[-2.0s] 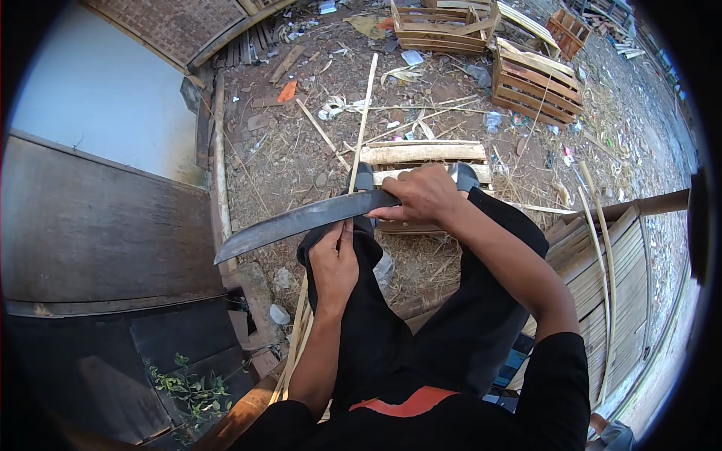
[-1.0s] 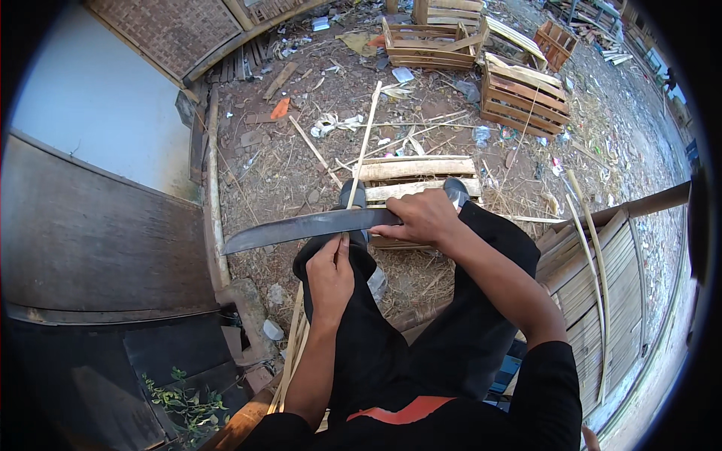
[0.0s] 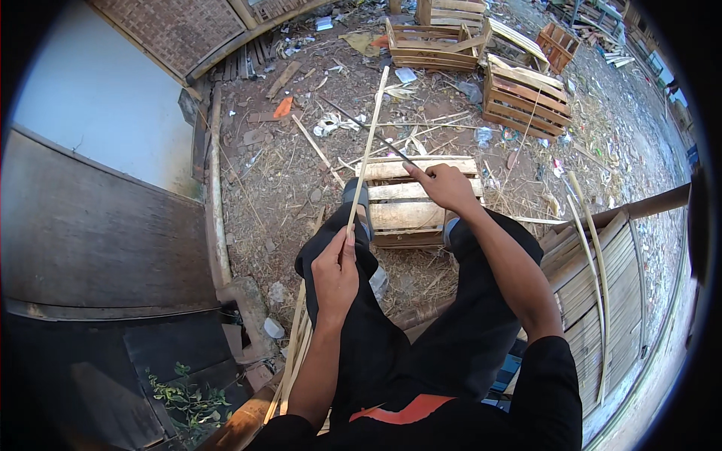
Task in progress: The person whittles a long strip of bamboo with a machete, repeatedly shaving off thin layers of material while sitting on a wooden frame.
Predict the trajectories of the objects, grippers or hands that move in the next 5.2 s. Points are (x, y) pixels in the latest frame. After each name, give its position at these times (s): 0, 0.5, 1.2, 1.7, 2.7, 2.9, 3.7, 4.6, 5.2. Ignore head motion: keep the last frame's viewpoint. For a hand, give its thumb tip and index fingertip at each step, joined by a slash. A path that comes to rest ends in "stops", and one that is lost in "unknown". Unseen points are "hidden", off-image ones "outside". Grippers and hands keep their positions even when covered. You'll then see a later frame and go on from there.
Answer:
machete: (389, 145) (385, 141) (493, 97) (321, 232) (365, 166) (337, 244) (353, 200) (432, 103) (443, 97)
long thin bamboo strip: (352, 220) (354, 212) (373, 226) (346, 215) (352, 239) (347, 233) (350, 236) (360, 211) (399, 188)
left hand: (350, 237)/(348, 225) (359, 223)/(358, 210) (329, 308)/(334, 316) (341, 256)/(340, 259) (346, 268)/(344, 272) (342, 268)/(341, 272) (343, 272)/(341, 273) (342, 272)/(339, 269) (347, 296)/(348, 292)
right hand: (406, 167)/(426, 190) (363, 159)/(371, 170) (464, 104)/(466, 115) (390, 238)/(376, 214) (416, 192)/(416, 184) (403, 230)/(398, 214) (417, 213)/(417, 200) (428, 134)/(437, 148) (416, 132)/(427, 136)

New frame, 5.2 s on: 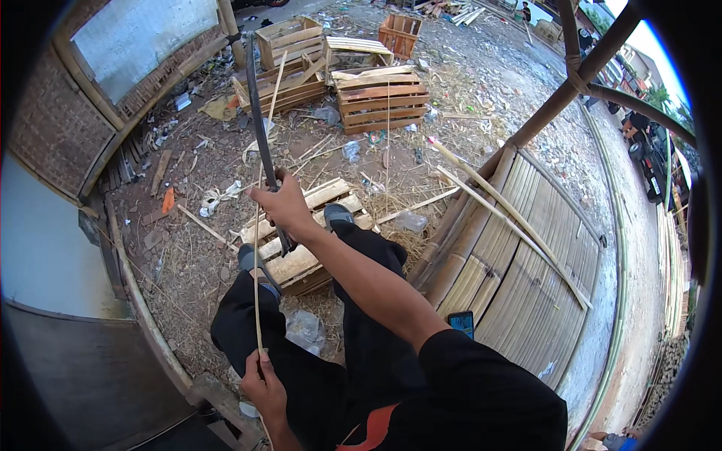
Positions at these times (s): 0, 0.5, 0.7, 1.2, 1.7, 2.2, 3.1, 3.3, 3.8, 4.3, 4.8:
machete: (263, 147) (262, 151) (239, 158) (227, 270) (237, 272) (241, 271) (240, 259) (239, 264) (243, 264) (263, 186) (247, 257)
long thin bamboo strip: (256, 246) (263, 257) (246, 242) (244, 266) (247, 267) (252, 268) (249, 265) (244, 273) (248, 264) (257, 279) (249, 270)
left hand: (261, 354)/(263, 350) (267, 284)/(276, 288) (246, 260)/(259, 265) (245, 272)/(252, 271) (248, 276)/(252, 273) (252, 276)/(253, 270) (251, 281)/(251, 274) (249, 283)/(248, 275) (252, 282)/(251, 272) (258, 292)/(254, 281) (253, 286)/(249, 275)
right hand: (251, 190)/(264, 188) (253, 195)/(270, 203) (251, 191)/(267, 212) (255, 268)/(275, 248) (264, 264)/(286, 244) (268, 260)/(290, 240) (267, 256)/(293, 239) (263, 259)/(289, 240) (267, 261)/(291, 241) (282, 206)/(312, 206) (271, 252)/(294, 233)

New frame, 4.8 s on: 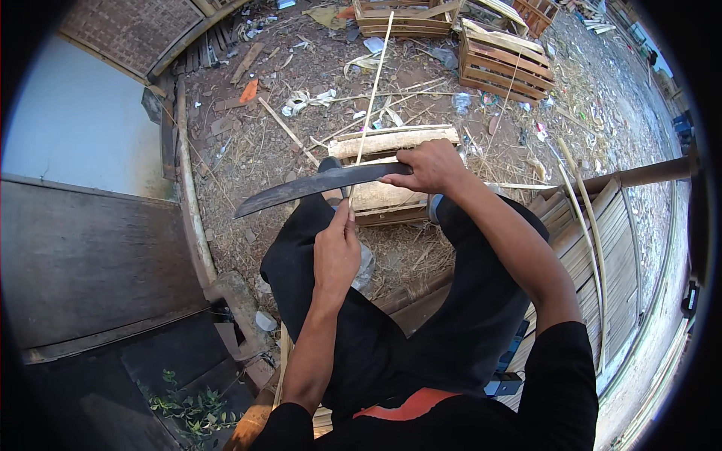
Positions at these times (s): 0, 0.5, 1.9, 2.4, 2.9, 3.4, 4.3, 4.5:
machete: (350, 176) (358, 143) (367, 148) (358, 153) (351, 184) (358, 194) (495, 63) (462, 67)
long thin bamboo strip: (352, 194) (354, 196) (349, 198) (357, 193) (359, 195) (361, 206) (367, 197) (374, 198)
left hand: (352, 215)/(350, 199) (354, 219)/(352, 205) (351, 222)/(348, 207) (355, 223)/(353, 206) (354, 227)/(352, 211) (355, 245)/(350, 228) (355, 240)/(369, 237) (363, 236)/(376, 236)
right hand: (384, 182)/(413, 169) (394, 165)/(422, 168) (398, 168)/(428, 160) (387, 168)/(419, 163) (388, 181)/(418, 167) (395, 188)/(423, 170) (467, 70)/(463, 81) (435, 71)/(438, 85)

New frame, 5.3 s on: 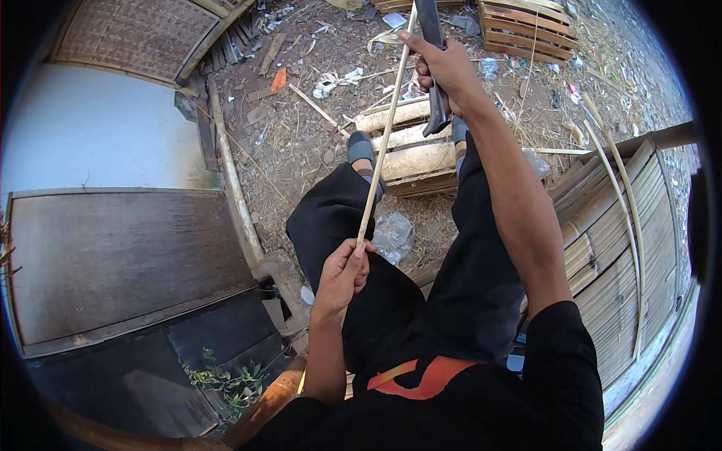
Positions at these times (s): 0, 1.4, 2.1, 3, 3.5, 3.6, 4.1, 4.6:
machete: (430, 25) (351, 78) (340, 131) (340, 122) (323, 168) (336, 127) (369, 41) (361, 36)
long thin bamboo strip: (381, 156) (335, 173) (337, 180) (342, 179) (342, 185) (345, 186) (347, 178) (348, 176)
left hand: (362, 245)/(376, 243) (338, 228)/(346, 226) (339, 223)/(349, 220) (346, 210)/(353, 208) (348, 209)/(355, 205) (349, 210)/(357, 206) (345, 217)/(355, 205) (346, 220)/(344, 199)
right hand: (402, 42)/(411, 60) (378, 85)/(391, 106) (363, 129)/(384, 147) (361, 143)/(374, 162) (354, 176)/(371, 190) (359, 143)/(374, 162) (380, 51)/(380, 67) (369, 49)/(379, 73)

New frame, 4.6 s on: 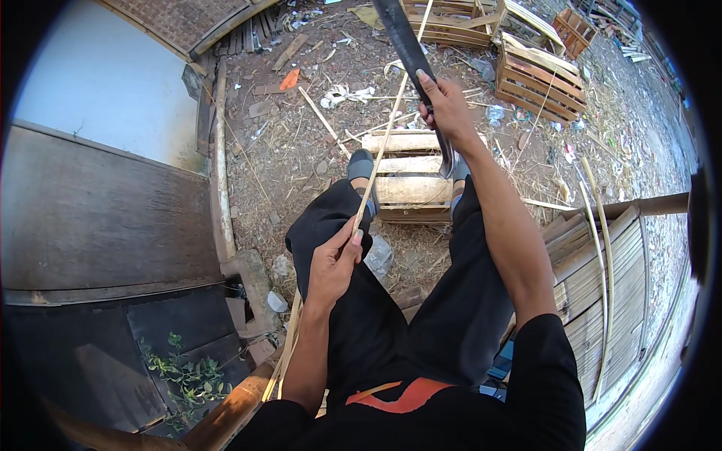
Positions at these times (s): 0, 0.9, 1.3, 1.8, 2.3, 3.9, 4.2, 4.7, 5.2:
machete: (414, 62) (355, 155) (360, 145) (361, 152) (337, 181) (385, 100) (418, 70) (423, 81) (378, 141)
long thin bamboo strip: (368, 192) (354, 203) (360, 195) (362, 196) (353, 202) (351, 188) (372, 194) (371, 195) (358, 186)
left hand: (358, 234)/(357, 214) (358, 230)/(355, 208) (363, 222)/(360, 204) (366, 222)/(361, 204) (354, 223)/(363, 216) (342, 224)/(357, 234) (355, 235)/(369, 246) (357, 231)/(370, 237) (357, 229)/(370, 235)
right hand: (418, 76)/(419, 101) (383, 166)/(398, 183) (384, 166)/(398, 187) (376, 180)/(386, 201) (366, 188)/(377, 203) (395, 115)/(397, 142) (419, 85)/(419, 109) (422, 106)/(423, 128) (400, 161)/(407, 179)

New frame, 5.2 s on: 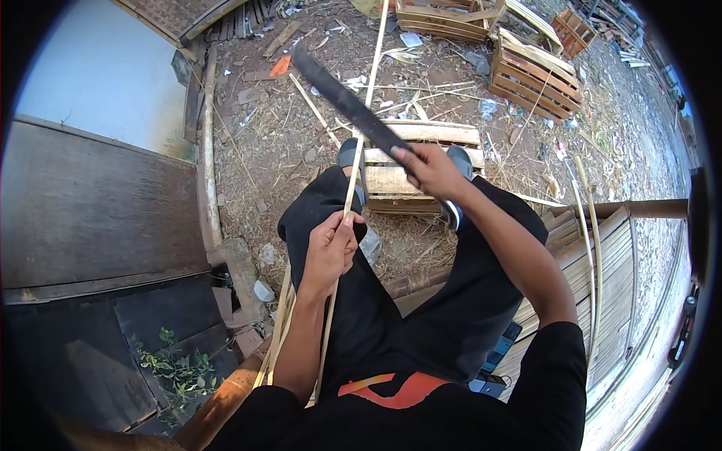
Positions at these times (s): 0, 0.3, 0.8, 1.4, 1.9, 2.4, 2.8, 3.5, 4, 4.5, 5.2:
machete: (376, 130) (402, 109) (366, 136) (354, 150) (343, 164) (356, 149) (373, 120) (395, 103) (397, 85) (333, 154) (318, 206)
long thin bamboo strip: (354, 175) (365, 178) (357, 171) (357, 180) (352, 179) (355, 186) (351, 175) (278, 180) (295, 170) (313, 168) (319, 181)
left hand: (351, 220)/(365, 226) (356, 216)/(371, 223) (355, 216)/(368, 221) (353, 214)/(367, 219) (353, 213)/(351, 219) (353, 215)/(352, 219) (354, 217)/(347, 218) (300, 195)/(274, 177) (294, 171)/(287, 172) (313, 179)/(313, 187) (310, 215)/(325, 227)
right hand: (398, 151)/(403, 170) (404, 131)/(407, 154) (383, 161)/(391, 182) (378, 170)/(384, 190) (365, 187)/(375, 206) (370, 177)/(377, 201) (381, 143)/(384, 168) (407, 138)/(413, 125) (421, 125)/(418, 100) (373, 160)/(365, 141) (335, 220)/(364, 182)

